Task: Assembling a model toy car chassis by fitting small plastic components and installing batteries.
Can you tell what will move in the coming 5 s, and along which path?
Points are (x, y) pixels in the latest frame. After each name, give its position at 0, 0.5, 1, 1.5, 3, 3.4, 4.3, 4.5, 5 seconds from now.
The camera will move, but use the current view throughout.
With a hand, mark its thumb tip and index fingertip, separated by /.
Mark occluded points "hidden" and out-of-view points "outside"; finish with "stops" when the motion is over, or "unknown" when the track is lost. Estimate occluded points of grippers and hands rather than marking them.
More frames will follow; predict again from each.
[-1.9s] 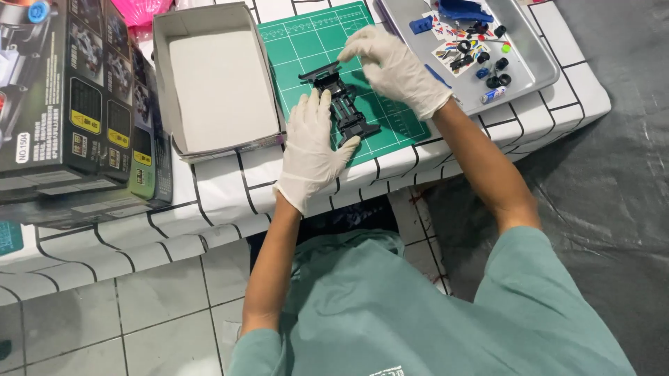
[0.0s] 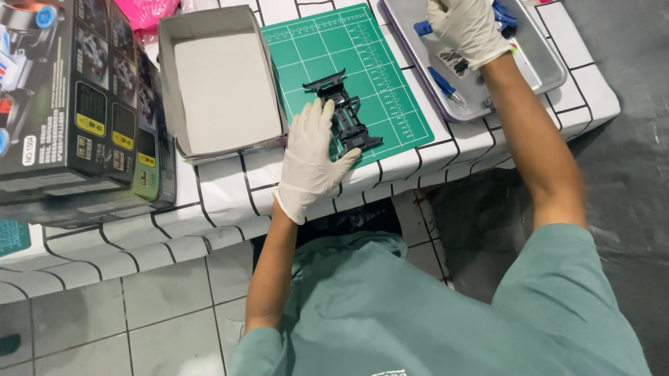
left hand: (360, 152)/(331, 101) (363, 148)/(314, 93) stops

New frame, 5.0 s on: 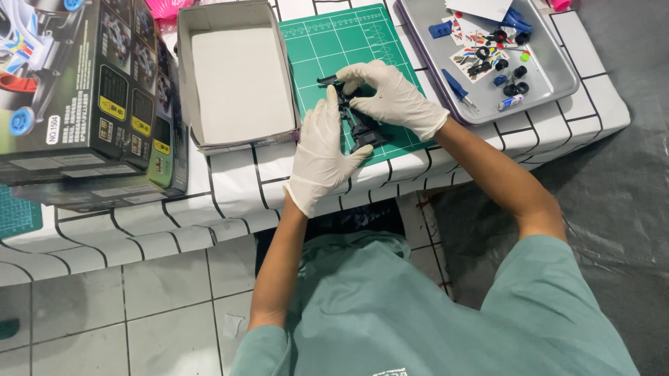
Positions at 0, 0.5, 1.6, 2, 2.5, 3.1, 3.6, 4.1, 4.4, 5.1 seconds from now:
right hand: (354, 100)/(337, 79) (353, 101)/(337, 82) (369, 80)/(340, 69) (367, 85)/(337, 79) (356, 92)/(337, 86) (518, 59)/(508, 61) (500, 78)/(510, 59) (507, 31)/(497, 40) (488, 56)/(487, 61) (488, 51)/(500, 52)

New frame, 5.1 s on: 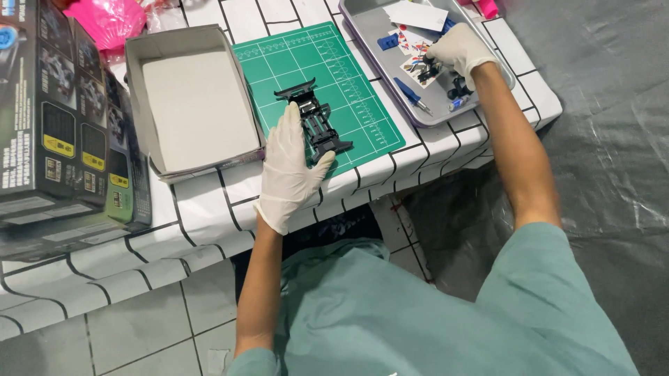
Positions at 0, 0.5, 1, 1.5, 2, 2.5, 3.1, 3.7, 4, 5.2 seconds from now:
small silver motor with blue end cap: hidden hidden hidden (328, 125) (317, 125) (304, 132) (306, 135) stops
left hand: (333, 152)/(294, 108) (317, 141)/(297, 112) (306, 138)/(299, 130) (303, 148)/(298, 140) (301, 145)/(294, 137) (305, 138)/(296, 126) (310, 148)/(302, 140) (312, 149)/(304, 142) (314, 150)/(306, 144) (316, 152)/(300, 135)
right hand: (432, 57)/(443, 57) (365, 81)/(372, 87) (303, 138)/(301, 137) (323, 131)/(316, 113) (310, 129)/(313, 108) (296, 136)/(302, 118) (305, 132)/(311, 118) (306, 132)/(312, 119) (302, 132)/(310, 118) (305, 130)/(305, 119)

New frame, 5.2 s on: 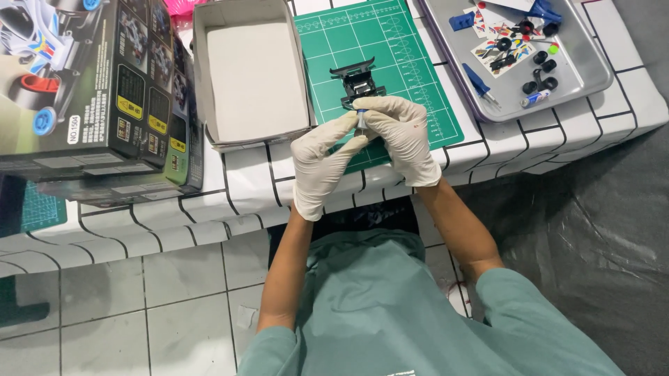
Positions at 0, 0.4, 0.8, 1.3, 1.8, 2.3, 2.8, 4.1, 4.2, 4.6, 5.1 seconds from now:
small silver motor with blue end cap: (362, 120) (363, 122) (362, 125) (359, 126) (359, 129) (361, 122) (355, 111) (357, 82) stops
left hand: (368, 136)/(354, 116) (369, 137)/(356, 120) (367, 140)/(354, 123) (366, 139)/(354, 126) (366, 140)/(355, 129) (364, 135)/(354, 120) (353, 110)/(351, 101) (379, 136)/(366, 111) stops
right hand: (359, 112)/(361, 100) (362, 115)/(363, 100) (362, 114)/(363, 102) (356, 118)/(358, 106) (354, 122)/(359, 112) (360, 118)/(358, 106) (362, 109)/(358, 84) (359, 86)/(358, 78) (357, 87)/(360, 81) (359, 89)/(358, 80) (365, 83)/(355, 82)

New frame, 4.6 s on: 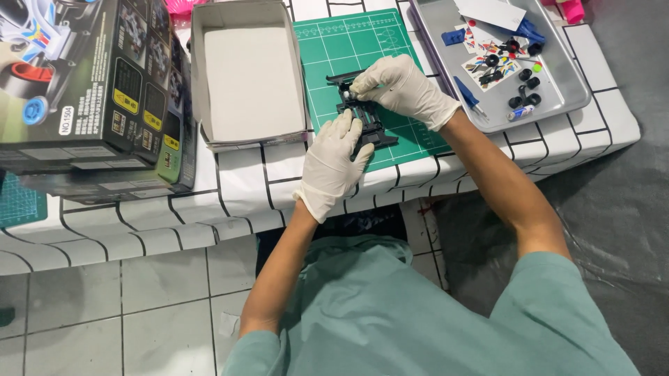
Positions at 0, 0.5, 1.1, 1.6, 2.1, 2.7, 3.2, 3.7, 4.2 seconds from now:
right hand: (354, 101)/(353, 92) (359, 96)/(350, 94) (379, 91)/(358, 94) (449, 65)/(431, 48) (525, 85)/(520, 68) (508, 65)/(499, 59) (495, 71)/(492, 75) (491, 69)/(490, 72) (520, 67)/(518, 68)

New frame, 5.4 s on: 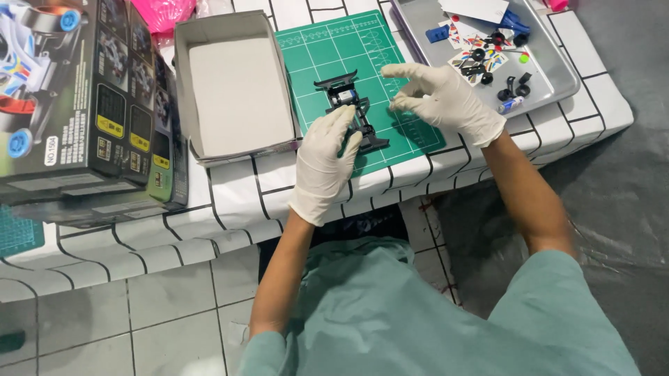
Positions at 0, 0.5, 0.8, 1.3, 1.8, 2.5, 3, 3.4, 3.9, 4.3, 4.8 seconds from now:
left hand: (358, 132)/(353, 106) (371, 121)/(374, 111) (373, 121)/(374, 115) (367, 116)/(365, 110) (361, 117)/(359, 114) (358, 116)/(356, 96) (357, 117)/(353, 94) (358, 125)/(364, 109) (362, 123)/(366, 112) (357, 122)/(361, 98) (358, 127)/(355, 102)
right hand: (395, 103)/(384, 70) (380, 121)/(354, 86) (370, 125)/(351, 91) (364, 122)/(355, 87) (358, 117)/(352, 91) (361, 115)/(359, 104) (361, 116)/(360, 111) (368, 126)/(365, 111) (366, 121)/(369, 109) (371, 116)/(373, 104) (367, 122)/(371, 119)

